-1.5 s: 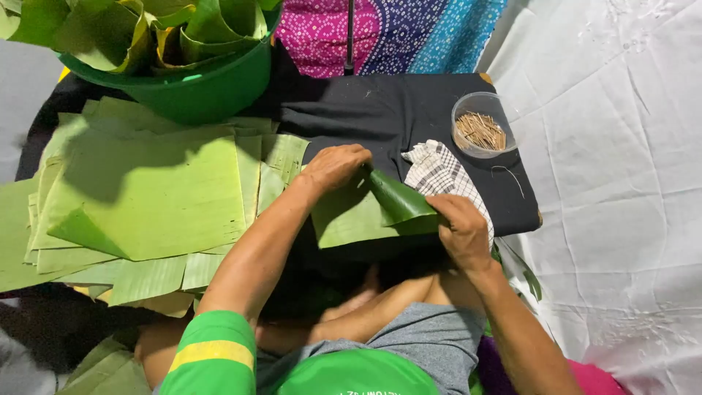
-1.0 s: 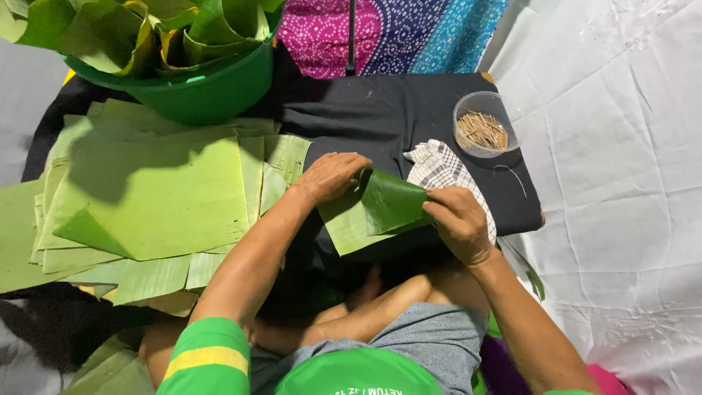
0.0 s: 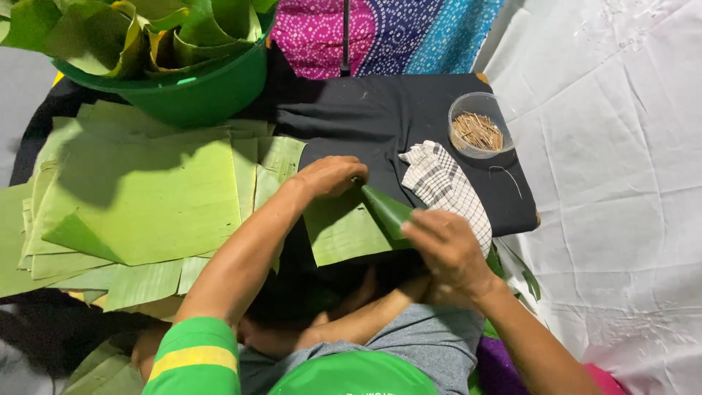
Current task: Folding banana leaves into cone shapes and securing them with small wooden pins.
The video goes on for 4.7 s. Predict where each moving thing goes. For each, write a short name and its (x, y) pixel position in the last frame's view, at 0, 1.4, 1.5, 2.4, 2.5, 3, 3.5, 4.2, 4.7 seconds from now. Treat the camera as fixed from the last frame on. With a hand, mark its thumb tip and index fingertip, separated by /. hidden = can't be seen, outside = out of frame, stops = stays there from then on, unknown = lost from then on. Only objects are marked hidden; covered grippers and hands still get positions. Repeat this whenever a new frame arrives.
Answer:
banana leaf rolled into a cone: (371, 222) (390, 184) (389, 179) (367, 181) (373, 180) (361, 211) (359, 236) (346, 223) (352, 217)
left hand: (352, 185)/(361, 182) (363, 199)/(365, 177) (364, 192)/(360, 168) (370, 229)/(358, 202) (371, 239)/(366, 205) (341, 199)/(313, 147) (358, 207)/(333, 158) (362, 219)/(322, 167) (355, 230)/(337, 168)
right hand: (414, 236)/(404, 224) (478, 214)/(488, 193) (470, 213)/(462, 197) (385, 209)/(382, 190) (376, 214)/(387, 194) (393, 230)/(370, 221) (365, 230)/(365, 197) (371, 254)/(358, 211) (368, 248)/(371, 208)

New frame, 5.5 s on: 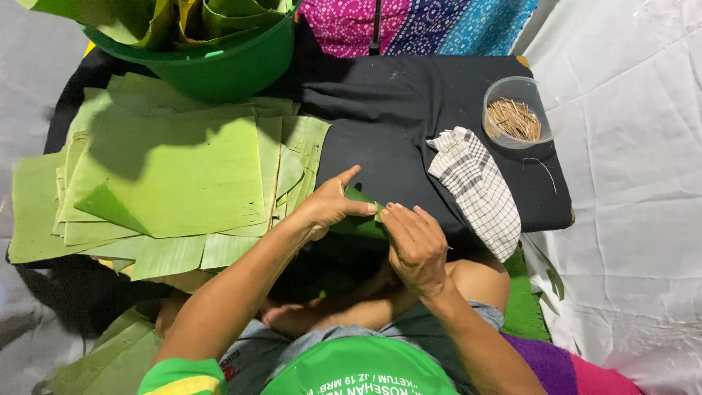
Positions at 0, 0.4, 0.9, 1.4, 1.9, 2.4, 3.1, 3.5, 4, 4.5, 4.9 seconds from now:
banana leaf rolled into a cone: (367, 219) (372, 200) (377, 198) (431, 177) (461, 166) (457, 166) (445, 174) (433, 174) (406, 163) (372, 182) (362, 192)
left hand: (374, 209)/(355, 169) (364, 200)/(338, 140) (375, 202)/(347, 140) (423, 181)/(397, 129) (460, 169)/(432, 123) (455, 169)/(430, 125) (440, 178)/(418, 134) (426, 179)/(404, 139) (403, 170)/(377, 135) (376, 195)/(344, 151) (372, 209)/(352, 167)
right hand: (389, 219)/(381, 210) (414, 215)/(411, 200) (433, 207)/(430, 198) (509, 168)/(507, 159) (509, 124)/(507, 121) (508, 121)/(505, 119) (499, 125)/(493, 124) (498, 122)/(493, 119) (480, 152)/(472, 143) (401, 209)/(392, 193) (397, 213)/(387, 200)

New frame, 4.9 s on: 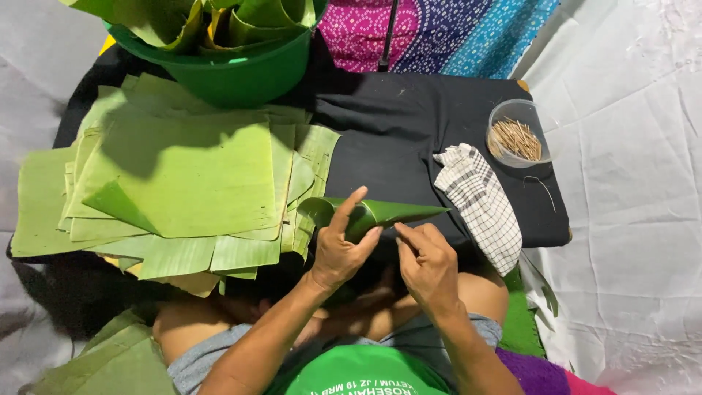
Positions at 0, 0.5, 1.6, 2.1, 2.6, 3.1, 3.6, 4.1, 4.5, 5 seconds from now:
banana leaf rolled into a cone: (371, 214) (386, 217) (391, 230) (384, 220) (381, 201) (394, 249) (393, 249) (387, 255) (378, 221) (387, 238)
small wooden pin: (391, 226) (394, 232) (392, 239) (398, 247) hidden hidden hidden hidden hidden hidden
left hand: (379, 231)/(363, 190) (387, 223)/(366, 192) (383, 234)/(369, 193) (366, 198)/(349, 147) (406, 253)/(378, 201) (381, 242)/(388, 214) (366, 254)/(394, 218) (363, 267)/(396, 229) (375, 253)/(380, 208) (375, 228)/(381, 202)
right hand: (404, 236)/(395, 224) (400, 236)/(397, 231) (405, 236)/(430, 225) (418, 255)/(417, 226) (396, 261)/(404, 227) (395, 246)/(392, 224) (412, 232)/(413, 203) (392, 241)/(387, 243) (394, 280)/(421, 192) (398, 257)/(403, 209)

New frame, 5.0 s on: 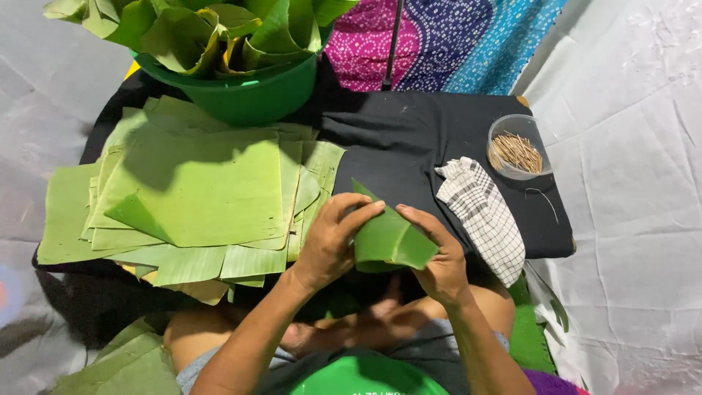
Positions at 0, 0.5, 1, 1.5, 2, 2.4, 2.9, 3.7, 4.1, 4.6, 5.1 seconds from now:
banana leaf rolled into a cone: (389, 239) (381, 249) (358, 215) (378, 205) (376, 207) (358, 209) (335, 184) outside outside (177, 22) (170, 27)
left hand: (378, 231)/(383, 204) (381, 244)/(380, 215) (385, 248)/(375, 216) (394, 243)/(371, 203) (385, 238)/(366, 206) (357, 241)/(341, 205) (319, 242)/(294, 188) outside (107, 7)/outside (129, 56)/(95, 4) (160, 173)/(131, 165)
right hand: (400, 258)/(404, 211) (385, 250)/(393, 218) (387, 240)/(394, 214) (397, 239)/(400, 221) (389, 242)/(391, 223) (372, 249)/(374, 220) (336, 240)/(329, 202) (107, 5)/outside (142, 33)/(132, 6) (172, 49)/outside (258, 200)/(263, 179)

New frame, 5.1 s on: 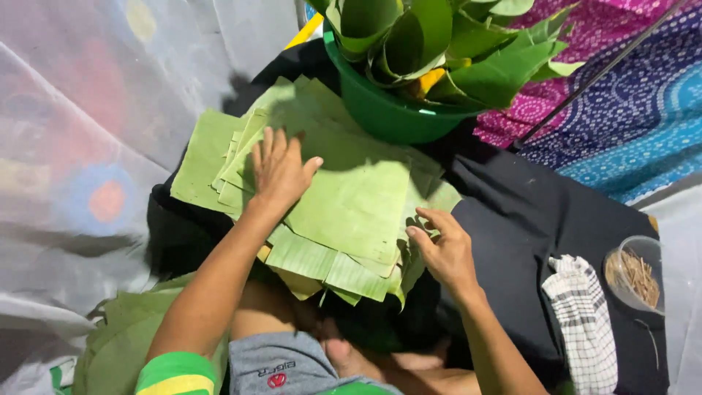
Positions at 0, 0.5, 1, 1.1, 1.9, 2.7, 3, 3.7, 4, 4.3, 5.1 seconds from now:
banana leaf sheet with a folded corner: (338, 189) (338, 189) (335, 195) (334, 192) (343, 193) (460, 230) (487, 249) (534, 277) (570, 273) (622, 255) (548, 274)
white checked cloth: (581, 324) (581, 324) (581, 324) (581, 324) (581, 324) (581, 324) (564, 295) (624, 306) (653, 293) outside (455, 254)
left hand: (321, 160)/(296, 140) (302, 163)/(279, 144) (288, 176)/(268, 146) (282, 181)/(266, 151) (279, 193)/(271, 132) (396, 243)/(402, 188) (427, 262)/(432, 203) (482, 301)/(486, 248) (523, 301)/(533, 241) (575, 300)/(593, 229) (472, 284)/(474, 264)
right hand: (407, 229)/(417, 209) (392, 219)/(410, 197) (399, 212)/(406, 197) (400, 211)/(405, 196) (417, 210)/(419, 199) (541, 247)/(548, 238) (575, 306)/(594, 287) outside outside outside (482, 253)/(478, 233)

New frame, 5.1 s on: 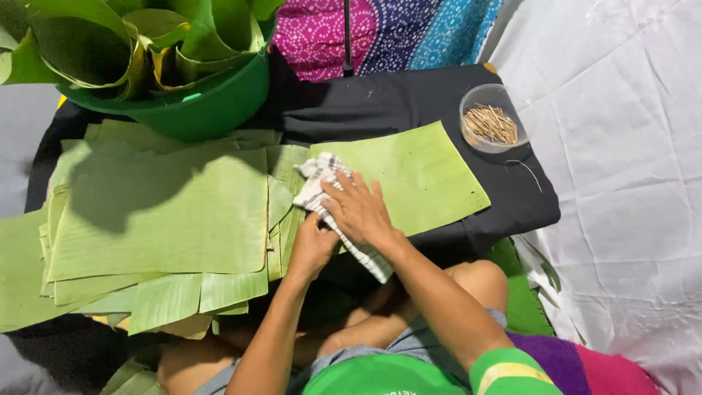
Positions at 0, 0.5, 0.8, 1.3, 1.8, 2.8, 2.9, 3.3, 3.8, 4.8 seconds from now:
banana leaf sheet with a folded corner: (400, 184) (393, 191) (403, 186) (391, 195) (390, 193) (380, 211) (372, 211) (393, 204) stops
white checked cloth: (338, 211) (416, 190) (353, 192) (442, 186) (446, 185) (476, 156) (415, 197) (351, 216) (372, 206) (340, 199)
left hand: (345, 233)/(339, 214) (347, 232)/(335, 198) (344, 235)/(330, 201) (344, 237)/(333, 202) (323, 226)/(343, 209) (306, 180)/(299, 172) (302, 180)/(295, 168) (323, 196)/(308, 182) (312, 178)/(308, 173) (303, 186)/(302, 181)
right hand: (330, 202)/(323, 186) (397, 180)/(410, 159) (338, 191)/(338, 169) (434, 178)/(437, 158) (448, 171)/(440, 161) (506, 147)/(494, 132) (421, 176)/(413, 157) (347, 208)/(344, 192) (359, 200)/(368, 179) (328, 199)/(333, 174)

